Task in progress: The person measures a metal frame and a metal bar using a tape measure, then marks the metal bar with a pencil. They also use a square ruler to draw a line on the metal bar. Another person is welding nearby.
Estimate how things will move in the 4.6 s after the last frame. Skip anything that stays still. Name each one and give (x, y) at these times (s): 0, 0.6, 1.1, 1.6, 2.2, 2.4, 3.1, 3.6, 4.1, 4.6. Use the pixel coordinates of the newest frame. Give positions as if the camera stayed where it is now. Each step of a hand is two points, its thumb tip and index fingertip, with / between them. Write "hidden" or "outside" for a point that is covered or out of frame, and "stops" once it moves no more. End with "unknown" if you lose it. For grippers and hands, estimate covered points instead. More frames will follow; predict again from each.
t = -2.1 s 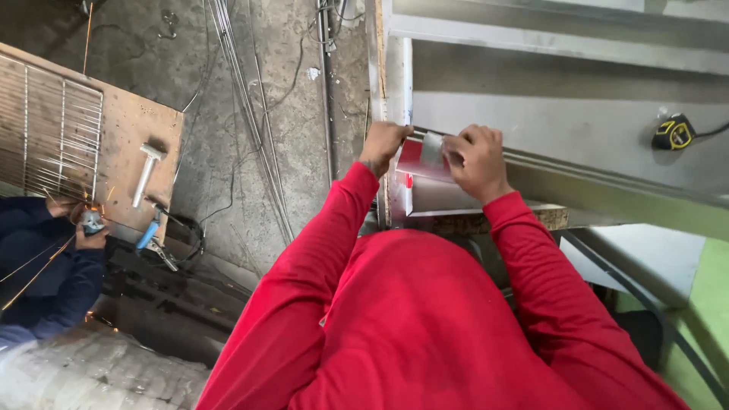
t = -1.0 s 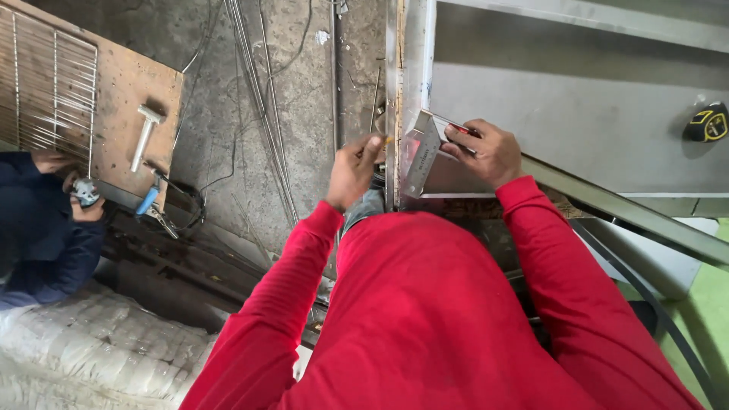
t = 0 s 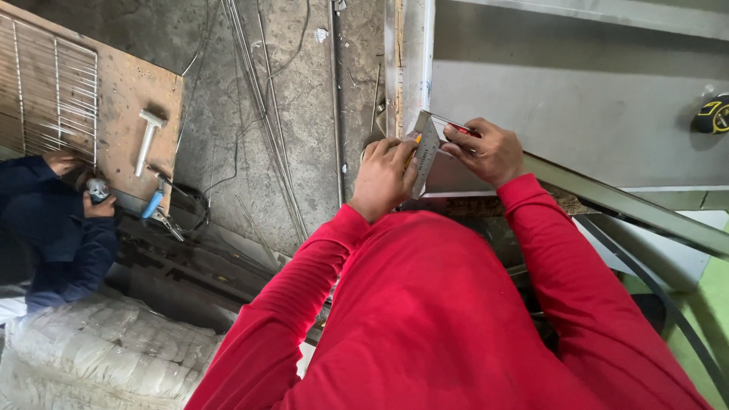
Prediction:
steel try square with red label: (428, 143) (431, 140) (426, 138) (440, 130) (457, 113) (470, 102) (453, 96) (492, 96) (439, 128) (438, 126)
long shiny metal bar: (598, 195) (601, 195) (603, 197) (607, 191) (607, 179) (607, 177) (607, 169) (603, 168) (599, 161) (599, 161)
yellow pencil: (413, 142) (422, 120) (403, 120) (387, 120) (400, 111) (405, 115) (410, 112) (411, 113) (409, 113) (404, 117)
left hand: (415, 159)/(417, 146) (423, 140)/(424, 134) (414, 158)/(406, 158) (402, 142)/(400, 129) (416, 132)/(413, 125) (417, 135)/(414, 127) (425, 118)/(424, 118) stops
right hand: (448, 145)/(444, 131) (447, 144)/(445, 133) (445, 143)/(446, 131) (456, 130)/(470, 123) (465, 113)/(476, 105) (471, 124)/(478, 116) (457, 133)/(464, 121) (502, 115)/(511, 112) (457, 120)/(457, 107) (452, 146)/(439, 124)

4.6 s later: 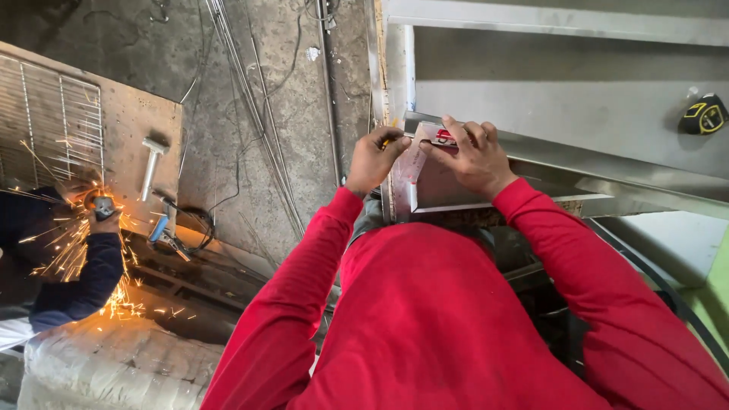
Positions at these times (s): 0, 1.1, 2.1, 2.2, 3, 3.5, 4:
yellow pencil: (390, 137) (407, 148) (408, 146) (408, 147) (409, 146) hidden hidden
left hand: (408, 140)/(405, 136) (403, 172)/(408, 149) (404, 172)/(407, 149) (404, 171)/(407, 149) (406, 171)/(406, 148) (403, 179)/(405, 159) (409, 166)/(411, 141)
right hand: (437, 163)/(423, 143) (437, 162)/(421, 144) (441, 155)/(421, 142) (442, 153)/(420, 142) (443, 152)/(420, 142) (451, 142)/(419, 139) (451, 143)/(419, 137)

